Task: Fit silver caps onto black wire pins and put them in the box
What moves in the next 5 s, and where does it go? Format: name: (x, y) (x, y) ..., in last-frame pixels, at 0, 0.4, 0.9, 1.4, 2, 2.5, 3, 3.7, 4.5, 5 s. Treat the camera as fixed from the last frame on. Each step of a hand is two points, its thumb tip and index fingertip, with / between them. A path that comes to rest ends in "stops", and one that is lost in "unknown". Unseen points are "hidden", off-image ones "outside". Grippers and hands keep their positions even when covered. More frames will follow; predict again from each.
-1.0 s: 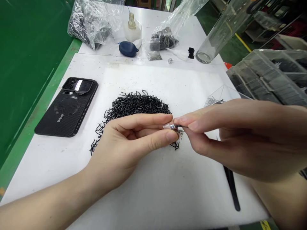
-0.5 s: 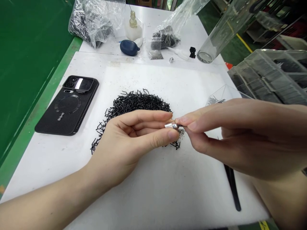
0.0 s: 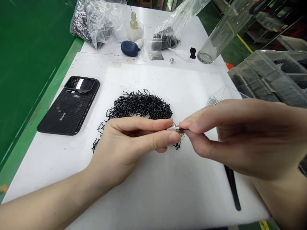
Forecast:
small silver metal holder block: (173, 128) (175, 130) (174, 128) (175, 128) (170, 120) (176, 142) (182, 168) (182, 168) (182, 168) (176, 160)
black wire pin: (182, 129) (184, 130) (183, 130) (185, 129) (203, 113) (197, 112) (196, 112) (201, 111) outside hidden
left hand: (196, 136)/(174, 128) (187, 137)/(176, 129) (183, 136)/(176, 128) (189, 137)/(176, 126) (180, 125)/(176, 110) (180, 166)/(182, 173) (177, 143)/(207, 123) (167, 140)/(214, 120) (181, 151)/(209, 137) (173, 160)/(191, 165)
right hand: (188, 124)/(192, 137) (186, 132)/(199, 144) (182, 133)/(187, 148) (185, 127)/(186, 141) (193, 115)/(204, 115) (190, 115)/(203, 109) (187, 118)/(203, 112) (190, 116)/(210, 107) (299, 55)/outside (290, 108)/(265, 106)

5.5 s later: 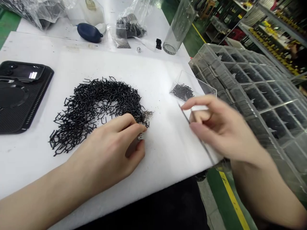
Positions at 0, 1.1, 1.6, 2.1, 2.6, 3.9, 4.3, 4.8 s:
black tweezers: (199, 137) (175, 97) (172, 100) stops
right hand: (184, 124)/(174, 109) (153, 115)/(153, 111) (152, 116)/(153, 113) (152, 115)/(152, 113) (152, 115)/(153, 113) (152, 116)/(151, 112) (153, 117)/(152, 113) (152, 117)/(153, 114)

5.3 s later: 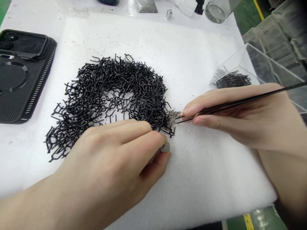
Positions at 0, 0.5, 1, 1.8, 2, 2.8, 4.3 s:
black tweezers: (242, 102) (244, 103) (242, 104) (241, 104) (240, 106) (246, 106) (224, 126)
left hand: (167, 149)/(160, 152) (161, 144)/(153, 155) (161, 145)/(153, 155) (162, 142)/(157, 150) (160, 143)/(156, 149) (161, 138)/(152, 152) (167, 143)/(155, 151)
right hand: (183, 121)/(186, 116) (183, 122)/(185, 117) (182, 119)/(185, 118) (182, 121)/(185, 119) (183, 123)/(184, 120) (189, 124)/(191, 122) (186, 144)/(184, 144)

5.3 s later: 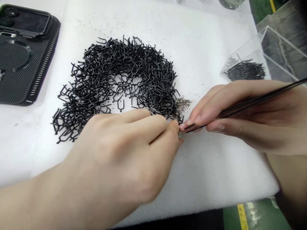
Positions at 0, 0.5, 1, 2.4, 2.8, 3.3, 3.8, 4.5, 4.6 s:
left hand: (165, 135)/(161, 142) (169, 138)/(162, 152) (174, 135)/(162, 141) (179, 132)/(166, 142) (178, 131)/(164, 142) (178, 135)/(175, 134) (177, 132)/(163, 141) (174, 132)/(157, 148) (175, 133)/(156, 148)
right hand: (196, 130)/(196, 128) (196, 128)/(196, 125) (200, 121)/(202, 125) (198, 129)/(199, 130) (200, 129)/(200, 129) (201, 130)/(200, 130) (203, 130)/(200, 127) (200, 129)/(199, 129) (200, 129)/(199, 129)

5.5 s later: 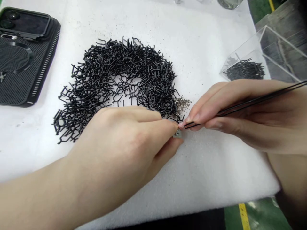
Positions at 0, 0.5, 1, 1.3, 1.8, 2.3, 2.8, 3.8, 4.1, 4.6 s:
black tweezers: (246, 105) (252, 106) (253, 111) (255, 110) (252, 110) hidden (237, 153) (236, 150) stops
left hand: (174, 131)/(156, 147) (173, 134)/(157, 146) (173, 133)/(158, 145) (172, 133)/(157, 146) (175, 127)/(168, 137) (168, 134)/(168, 136) (168, 135)/(163, 137) (170, 138)/(161, 133) (169, 136)/(163, 131) (168, 136)/(166, 133)
right hand: (197, 127)/(197, 127) (199, 127)/(200, 128) (197, 134)/(198, 132) (197, 130)/(199, 131) (197, 132)/(198, 132) (235, 99)/(238, 98) (245, 140)/(222, 136) (141, 65)/(131, 69) (147, 64)/(140, 58) (152, 63)/(151, 65)

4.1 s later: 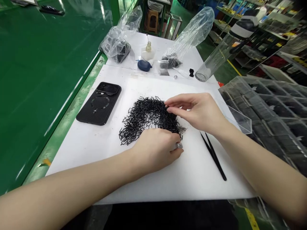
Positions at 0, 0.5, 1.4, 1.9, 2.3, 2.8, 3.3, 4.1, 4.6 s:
small silver metal holder block: (179, 146) (179, 146) (179, 146) (179, 146) (180, 147) (182, 134) (186, 128) (186, 127) (189, 127)
black wire pin: hidden (170, 107) (166, 102) (169, 103) (188, 113) (193, 119) (192, 125) (198, 127) (198, 128)
left hand: (176, 149)/(172, 146) (175, 149)/(173, 148) (176, 149)/(173, 149) (176, 148)/(173, 149) (178, 149)/(177, 151) (180, 139)/(189, 135) (191, 139)/(195, 121) (195, 146)/(191, 125) (199, 141)/(196, 125)
right hand: (166, 109)/(163, 107) (169, 110)/(168, 110) (167, 102)/(165, 104) (170, 104)/(166, 104) (184, 111)/(184, 111) (193, 120)/(196, 120) (194, 126)/(196, 131) (194, 127)/(201, 127) (200, 127)/(200, 130)

